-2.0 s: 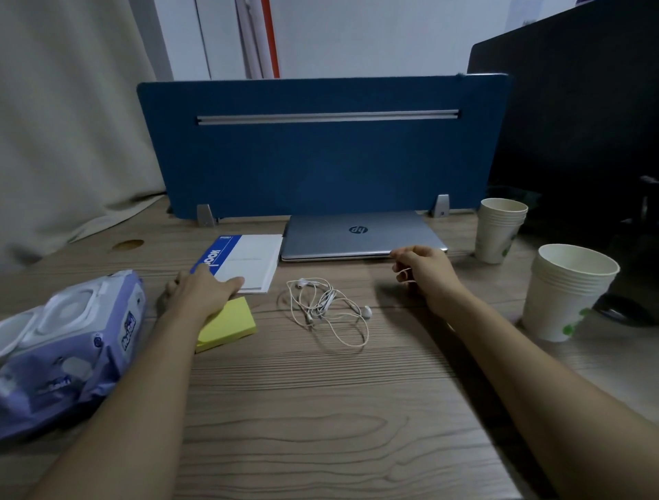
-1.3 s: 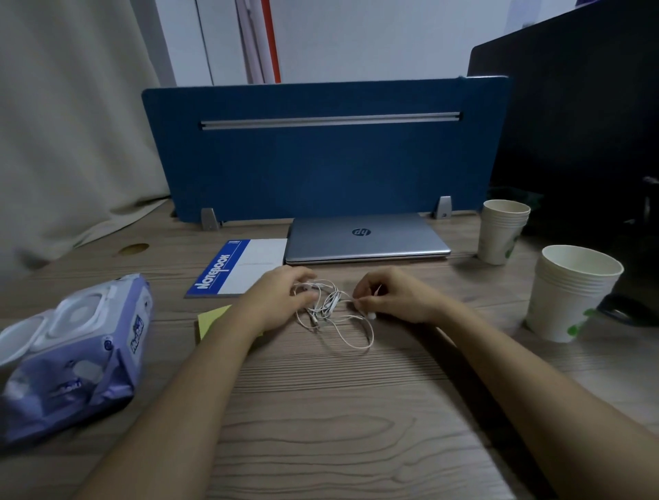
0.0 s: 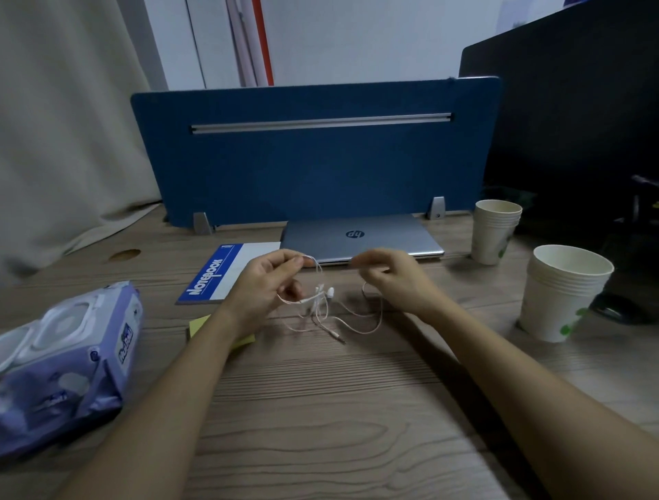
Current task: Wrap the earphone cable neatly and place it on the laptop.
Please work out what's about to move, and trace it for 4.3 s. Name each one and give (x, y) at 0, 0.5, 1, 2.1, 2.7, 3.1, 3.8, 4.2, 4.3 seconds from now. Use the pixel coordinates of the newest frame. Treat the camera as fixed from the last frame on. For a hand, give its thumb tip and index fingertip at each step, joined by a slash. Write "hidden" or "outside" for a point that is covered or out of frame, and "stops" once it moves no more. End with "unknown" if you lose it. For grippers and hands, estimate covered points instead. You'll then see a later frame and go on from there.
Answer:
white wired earphones: (323, 302) (327, 313) (366, 291) (361, 298) (355, 311) (362, 296) (362, 299) (358, 299) (353, 300)
left hand: (301, 260)/(315, 263) (318, 271)/(327, 283) (282, 247)/(287, 265) (248, 235)/(263, 238) (318, 271)/(329, 290) (277, 239)/(276, 261) (241, 248)/(257, 267) (301, 246)/(306, 234) (324, 250)/(331, 242)
right hand: (362, 271)/(349, 265) (329, 290)/(334, 296) (409, 231)/(407, 231) (434, 253)/(430, 233) (327, 279)/(331, 230) (370, 255)/(367, 267) (427, 236)/(413, 228) (382, 248)/(381, 248) (365, 262)/(360, 262)

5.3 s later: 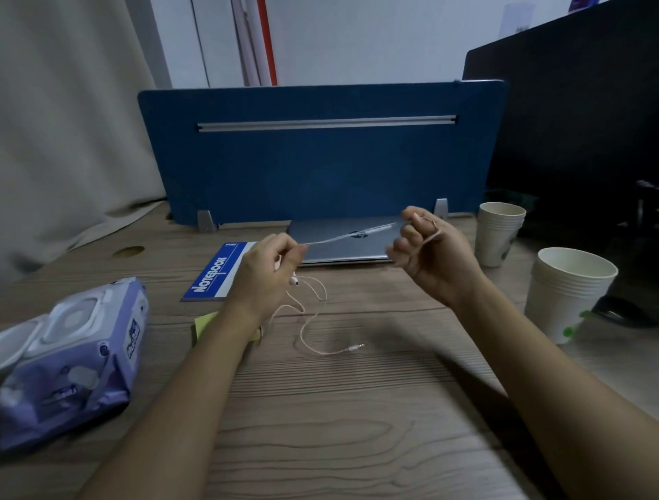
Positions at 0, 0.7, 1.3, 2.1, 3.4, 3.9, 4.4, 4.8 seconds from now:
white wired earphones: (307, 283) (346, 286) (331, 305) (306, 289) (282, 255) (321, 273) (324, 281) (290, 250)
left hand: (303, 243)/(299, 261) (271, 242)/(272, 256) (316, 244)/(312, 273) (271, 249)/(268, 230) (264, 236)/(277, 221) (314, 272)/(333, 270) (328, 263)/(355, 285) (258, 219)/(306, 227)
right hand: (406, 219)/(405, 216) (402, 234)/(415, 241) (330, 284)/(320, 280) (321, 294)/(317, 302) (325, 297)/(321, 302) (331, 270)/(324, 274) (372, 236)/(372, 242) (323, 300)/(315, 301)

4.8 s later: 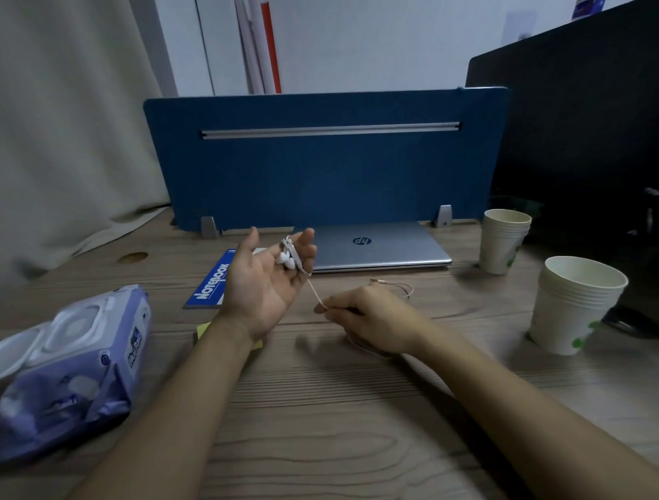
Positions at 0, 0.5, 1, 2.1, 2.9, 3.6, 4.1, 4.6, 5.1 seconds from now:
white wired earphones: (292, 258) (308, 281) (327, 303) (265, 259) (316, 303) (248, 242) (300, 276) (321, 291) (281, 249)
left hand: (261, 227)/(309, 235) (302, 244)/(322, 258) (312, 247)/(361, 306) (232, 230)/(272, 237) (316, 251)/(344, 318) (190, 224)/(255, 216) (293, 247)/(323, 264) (316, 270)/(352, 294) (274, 245)/(296, 227)
right hand: (326, 309)/(317, 309) (326, 297)/(323, 309) (356, 253)/(362, 264) (328, 314)/(330, 326) (395, 220)/(394, 233) (345, 292)/(341, 311) (334, 276)/(336, 289) (378, 242)/(383, 250) (352, 293)/(346, 301)

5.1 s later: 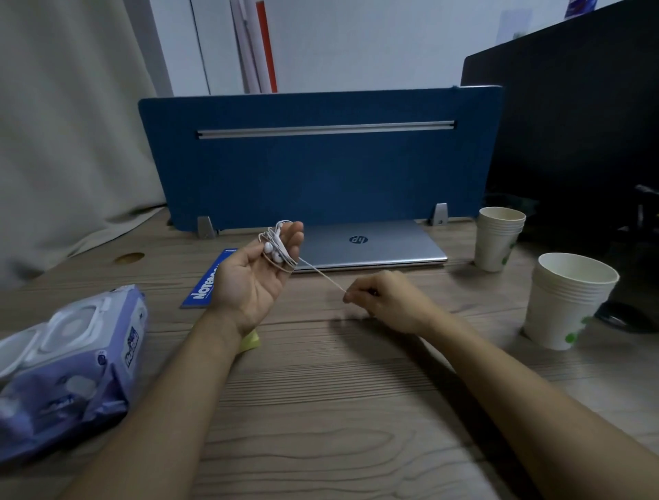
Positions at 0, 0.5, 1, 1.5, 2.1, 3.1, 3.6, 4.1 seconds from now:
white wired earphones: (278, 247) (270, 255) (331, 305) (328, 280) (337, 276) (335, 287) (338, 282) (328, 268)
left hand: (270, 244)/(293, 226) (263, 250)/(276, 236) (343, 272)/(350, 312) (327, 263)/(313, 295) (332, 263)/(324, 294) (344, 274)/(340, 276) (339, 272)/(351, 275) (313, 260)/(327, 255)
right hand: (349, 291)/(343, 300) (326, 309)/(325, 317) (347, 258)/(351, 261) (349, 261)/(349, 268) (348, 270)/(337, 276) (344, 274)/(351, 284) (354, 263)/(357, 276) (357, 256)/(356, 265)

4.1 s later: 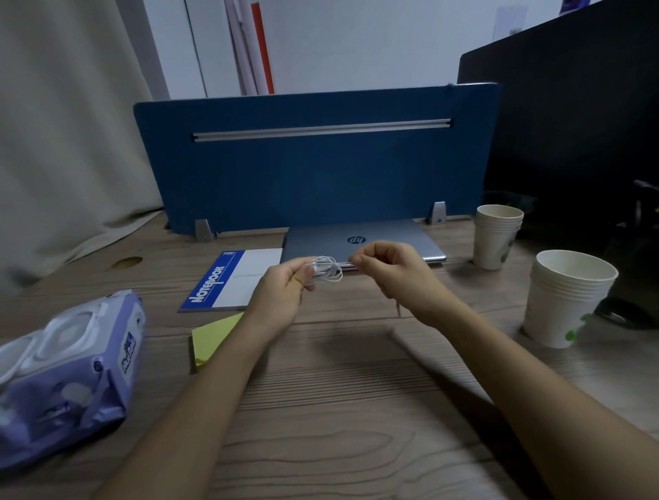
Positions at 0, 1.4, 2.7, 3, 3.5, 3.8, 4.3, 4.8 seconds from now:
white wired earphones: (325, 269) (307, 274) (314, 259) (304, 266) (343, 297) (327, 265) (307, 259) (332, 276)
left hand: (310, 261)/(324, 256) (298, 260)/(298, 272) (301, 255)/(303, 259) (299, 260)/(294, 267) (334, 290)/(340, 290) (317, 263)/(325, 262) (298, 254)/(298, 259) (327, 275)/(328, 274)
right hand: (354, 257)/(354, 266) (318, 321)/(318, 326) (334, 295)/(337, 305) (320, 304)/(319, 309) (358, 258)/(358, 263) (345, 274)/(349, 282) (321, 287)/(329, 296) (353, 267)/(350, 271)

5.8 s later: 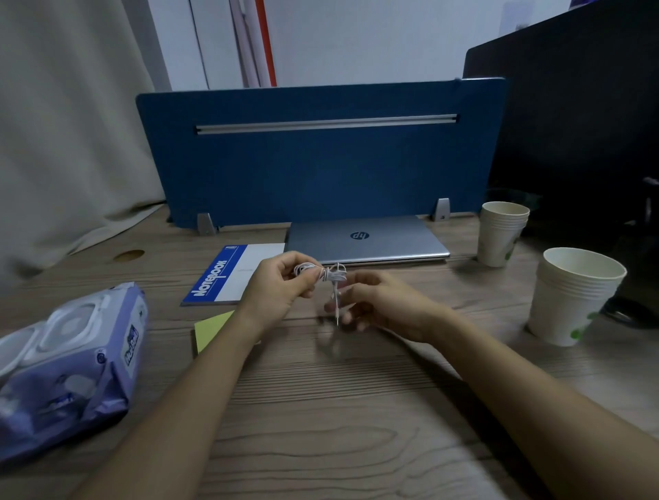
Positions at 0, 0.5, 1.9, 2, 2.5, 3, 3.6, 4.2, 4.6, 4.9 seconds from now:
white wired earphones: (325, 273) (312, 263) (333, 275) (334, 276) (337, 279) (337, 278) (340, 280) (329, 276) (322, 249) (324, 240)
left hand: (318, 271)/(320, 270) (306, 261)/(304, 262) (325, 274)/(327, 272) (326, 275)/(328, 274) (330, 278)/(336, 273) (330, 278)/(336, 272) (335, 282)/(341, 275) (318, 278)/(323, 271) (305, 253)/(315, 245) (308, 242)/(313, 236)
right hand: (338, 296)/(332, 289) (347, 277)/(343, 279) (361, 273)/(354, 275) (362, 274)/(354, 276) (355, 280)/(349, 280) (354, 280)/(349, 280) (351, 276)/(360, 274) (365, 270)/(368, 270) (384, 270)/(378, 272) (380, 274)/(375, 274)

